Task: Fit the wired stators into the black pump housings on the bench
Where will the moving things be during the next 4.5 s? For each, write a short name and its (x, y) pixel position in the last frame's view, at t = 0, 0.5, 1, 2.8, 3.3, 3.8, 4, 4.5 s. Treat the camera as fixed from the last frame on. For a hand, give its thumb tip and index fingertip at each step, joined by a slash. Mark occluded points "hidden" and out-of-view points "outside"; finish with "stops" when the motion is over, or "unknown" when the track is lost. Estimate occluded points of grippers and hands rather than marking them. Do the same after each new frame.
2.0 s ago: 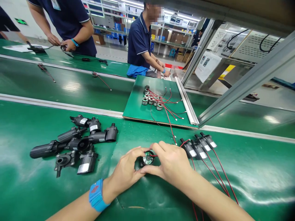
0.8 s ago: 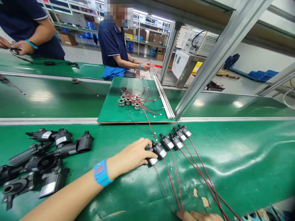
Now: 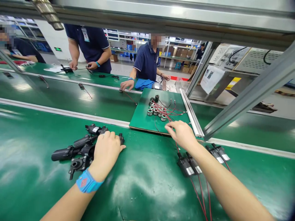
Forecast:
black pump housing: (120, 140) (131, 146) (135, 153) (180, 169) (179, 164) stops
black pump housing: (106, 145) (106, 145) (106, 145) (106, 145) (121, 153) (141, 164) stops
stator with red wire: hidden (150, 110) (145, 142) hidden hidden hidden hidden hidden
stator with red wire: hidden hidden hidden hidden hidden (151, 106) (151, 106) (142, 154)
left hand: (124, 144)/(116, 143) (134, 155)/(133, 147) (136, 159)/(138, 150) (178, 170)/(189, 172) (108, 141)/(113, 140) (143, 169)/(146, 157) (143, 168)/(144, 157) (144, 170)/(139, 151)
right hand: (167, 127)/(166, 128) (151, 110)/(147, 108) (147, 146)/(146, 137) unknown

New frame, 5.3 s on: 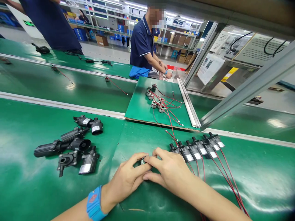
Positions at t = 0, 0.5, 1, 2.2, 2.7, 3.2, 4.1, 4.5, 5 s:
black pump housing: (145, 166) (148, 160) (173, 159) (176, 149) stops
black pump housing: (88, 162) (88, 162) (88, 162) (129, 161) (150, 166) (149, 168) (158, 160) (168, 153) (167, 152)
black pump housing: (96, 126) (96, 126) (96, 126) (96, 126) (96, 126) (96, 126) (96, 126) (96, 126) (104, 125)
stator with red wire: hidden hidden hidden (154, 108) (155, 166) (151, 165) hidden hidden hidden
left hand: (146, 171)/(153, 167) (150, 162)/(157, 157) (171, 162)/(182, 157) (129, 167)/(128, 155) (152, 172)/(150, 150) (154, 173)/(148, 157) (154, 164)/(163, 158) (162, 152)/(166, 146) (107, 129)/(96, 131)
right hand: (144, 179)/(146, 162) (179, 176)/(171, 163) (212, 212)/(201, 202) (156, 112)/(153, 104) (155, 178)/(153, 158) (148, 183)/(150, 155) (218, 205)/(195, 195) unknown

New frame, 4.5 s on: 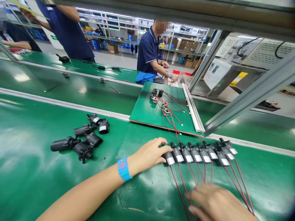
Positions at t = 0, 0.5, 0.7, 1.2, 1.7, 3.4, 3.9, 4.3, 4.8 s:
black pump housing: (104, 126) (110, 126) (127, 142) (137, 150) (139, 155) (159, 158) (161, 157) stops
black pump housing: (83, 150) (83, 150) (83, 150) (83, 150) (83, 150) (83, 150) (86, 152) (96, 156) (141, 158)
stator with red wire: hidden hidden hidden (155, 102) (142, 151) hidden hidden hidden hidden
left hand: (163, 155)/(166, 149) (112, 129)/(102, 131) (125, 145)/(123, 139) (139, 156)/(140, 144) (144, 159)/(139, 139) (157, 161)/(164, 162) (85, 143)/(99, 141) (91, 158)/(98, 149) (142, 164)/(144, 153)

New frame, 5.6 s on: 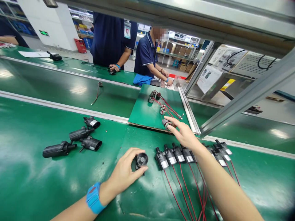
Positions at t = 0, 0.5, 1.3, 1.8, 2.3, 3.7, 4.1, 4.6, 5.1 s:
black pump housing: (142, 161) (142, 164) (143, 163) (139, 162) (155, 163) (153, 161) stops
black pump housing: (91, 144) (91, 144) (91, 144) (91, 144) (91, 144) (135, 157) (134, 157) (133, 157) (136, 163)
stator with red wire: (167, 123) (147, 160) (142, 158) (143, 160) hidden hidden hidden hidden hidden
stator with red wire: hidden hidden hidden hidden hidden (149, 101) (148, 109) (144, 129) (139, 160)
left hand: (144, 166)/(144, 152) (147, 169)/(146, 157) (143, 169)/(147, 166) (142, 167)/(143, 155) (154, 170)/(161, 159) (141, 165)/(143, 152) (139, 164)/(141, 151) (138, 163)/(134, 148) (141, 168)/(136, 150)
right hand: (168, 126)/(163, 119) (149, 169)/(143, 155) (145, 176)/(142, 158) (165, 159)/(162, 150) (192, 216)/(188, 211) (147, 104)/(147, 99) (145, 108)/(145, 109) (149, 135)/(145, 125) (139, 168)/(135, 155)

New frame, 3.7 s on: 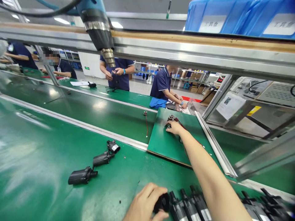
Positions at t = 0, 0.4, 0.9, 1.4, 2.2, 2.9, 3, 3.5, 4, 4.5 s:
black pump housing: (161, 203) (162, 204) (161, 205) (168, 217) outside outside outside stops
black pump housing: (113, 147) (113, 147) (113, 147) (113, 147) (113, 147) (113, 147) (113, 147) (118, 150) (143, 178) (148, 198)
stator with red wire: (168, 126) (169, 136) (175, 169) (168, 210) (161, 213) hidden hidden hidden hidden hidden
stator with red wire: hidden (170, 145) (170, 145) (170, 145) (170, 145) (170, 145) (170, 145) (169, 146) (171, 155) (167, 197)
left hand: (166, 216)/(167, 194) (165, 215)/(167, 194) (165, 214)/(158, 188) outside/(161, 191) outside outside outside (122, 148)/(119, 141) (146, 180)/(146, 158) (155, 209)/(155, 186)
right hand: (166, 129)/(166, 124) (166, 135)/(165, 136) (181, 178)/(176, 164) outside/(162, 201) outside/(163, 209) unknown

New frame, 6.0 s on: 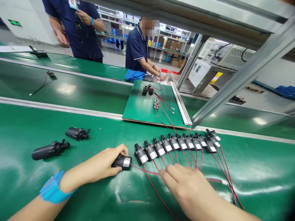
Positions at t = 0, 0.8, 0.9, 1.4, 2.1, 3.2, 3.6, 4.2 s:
black pump housing: (150, 151) (145, 154) (157, 162) (243, 212) hidden hidden hidden hidden
black pump housing: (141, 155) (141, 155) (134, 160) (137, 165) hidden hidden hidden hidden
black pump housing: (123, 162) (123, 160) (123, 160) (124, 156) outside hidden hidden hidden
left hand: (120, 167)/(129, 157) (114, 158)/(123, 145) (112, 159)/(117, 144) (121, 165)/(122, 150) outside outside outside outside
right hand: (165, 182)/(160, 180) (140, 168)/(140, 141) (127, 178)/(127, 145) (116, 178)/(131, 147) unknown

